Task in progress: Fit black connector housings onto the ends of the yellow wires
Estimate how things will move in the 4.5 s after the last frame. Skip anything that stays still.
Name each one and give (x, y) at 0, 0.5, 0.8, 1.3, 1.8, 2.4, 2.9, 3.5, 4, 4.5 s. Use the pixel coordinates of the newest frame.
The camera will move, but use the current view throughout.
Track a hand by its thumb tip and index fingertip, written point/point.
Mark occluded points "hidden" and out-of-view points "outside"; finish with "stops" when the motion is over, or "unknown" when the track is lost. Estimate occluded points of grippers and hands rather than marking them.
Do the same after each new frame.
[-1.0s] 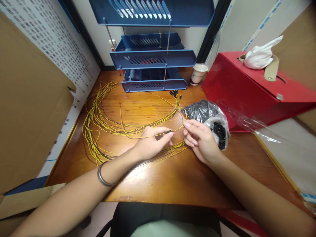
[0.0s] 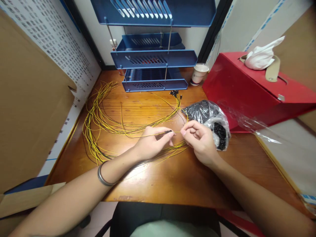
right hand: (179, 131)/(183, 134) (179, 129)/(183, 132) (178, 129)/(181, 132) (178, 133)/(181, 137) (177, 132)/(179, 136) (176, 134)/(180, 138) (175, 132)/(178, 137) (176, 130)/(179, 135) (173, 134)/(176, 135) (175, 132)/(188, 123)

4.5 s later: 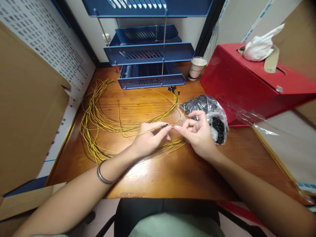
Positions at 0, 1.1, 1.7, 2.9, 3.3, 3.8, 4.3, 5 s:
right hand: (174, 128)/(186, 119) (183, 117)/(186, 124) (174, 129)/(174, 130) stops

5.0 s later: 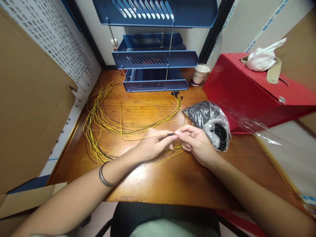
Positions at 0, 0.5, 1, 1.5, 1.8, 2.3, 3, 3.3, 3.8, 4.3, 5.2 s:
right hand: (176, 132)/(179, 136) (175, 132)/(178, 136) (176, 132)/(179, 135) (179, 129)/(181, 134) (175, 132)/(177, 137) (198, 113)/(183, 125) (191, 116)/(186, 123) (191, 117)/(185, 124) (181, 126)/(183, 131) (178, 130)/(181, 134) (176, 132)/(177, 136)

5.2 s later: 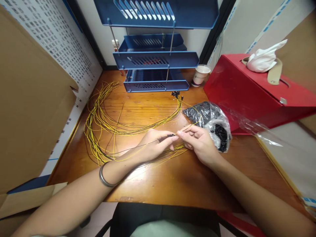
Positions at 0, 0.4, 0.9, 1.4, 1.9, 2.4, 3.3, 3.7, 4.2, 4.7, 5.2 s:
black connector housing: (171, 135) (171, 135) (171, 134) (171, 135) (171, 135) (171, 135) (180, 130) (178, 138) (171, 139) (175, 132) (178, 130)
yellow and black wire pair: (148, 144) (148, 145) (149, 145) (148, 146) (149, 147) (148, 145) (160, 124) (139, 120) (134, 120) (167, 131) (166, 131)
left hand: (177, 137)/(178, 145) (177, 138)/(178, 146) (177, 137)/(176, 148) (177, 138)/(178, 145) (177, 138)/(178, 145) (177, 138)/(178, 144) (165, 117)/(170, 127) (114, 83)/(107, 90) (111, 89)/(104, 95) (170, 132)/(166, 139) (161, 133)/(159, 137)
right hand: (176, 133)/(178, 136) (177, 132)/(178, 135) (178, 131)/(181, 135) (179, 131)/(181, 135) (178, 132)/(180, 136) (178, 133)/(180, 136) (179, 132)/(179, 132) (178, 139)/(178, 139) (172, 140)/(171, 141) (173, 135)/(173, 133) (175, 132)/(177, 131)

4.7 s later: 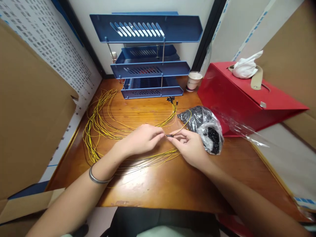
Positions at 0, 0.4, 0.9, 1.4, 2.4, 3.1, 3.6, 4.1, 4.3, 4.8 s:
black connector housing: (170, 136) (172, 134) (170, 139) (174, 135) (173, 136) (174, 136) (172, 137) (174, 133) (175, 131) (172, 135)
left hand: (165, 136)/(161, 143) (156, 137)/(155, 141) (161, 143)/(160, 145) (160, 144)/(160, 141) (157, 145)/(153, 149) (161, 141)/(159, 145) (163, 140)/(164, 137) (161, 141)/(161, 144) (161, 142)/(159, 144) (164, 142)/(164, 144)
right hand: (168, 138)/(168, 137) (169, 136)/(171, 135) (165, 141)/(167, 140) (171, 137)/(172, 135) (171, 139)/(171, 138) (172, 137)/(172, 136) (170, 138)/(170, 137) (171, 135)/(171, 132) (172, 134)/(176, 129) (168, 137)/(170, 134)

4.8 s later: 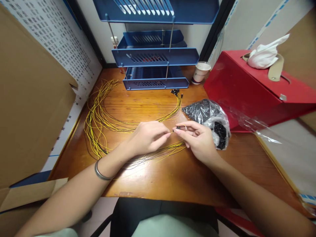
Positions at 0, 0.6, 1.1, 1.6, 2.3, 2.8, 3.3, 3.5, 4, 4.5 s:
yellow and black wire pair: (171, 132) (173, 134) (173, 137) (173, 136) (173, 135) (173, 135) (173, 136) (173, 137) (171, 140) (171, 140)
left hand: (169, 135)/(168, 138) (171, 137)/(169, 143) (170, 139)/(171, 145) (170, 140)/(169, 145) (172, 139)/(170, 143) (172, 139)/(169, 144) (171, 140)/(168, 145) (173, 135)/(170, 136) stops

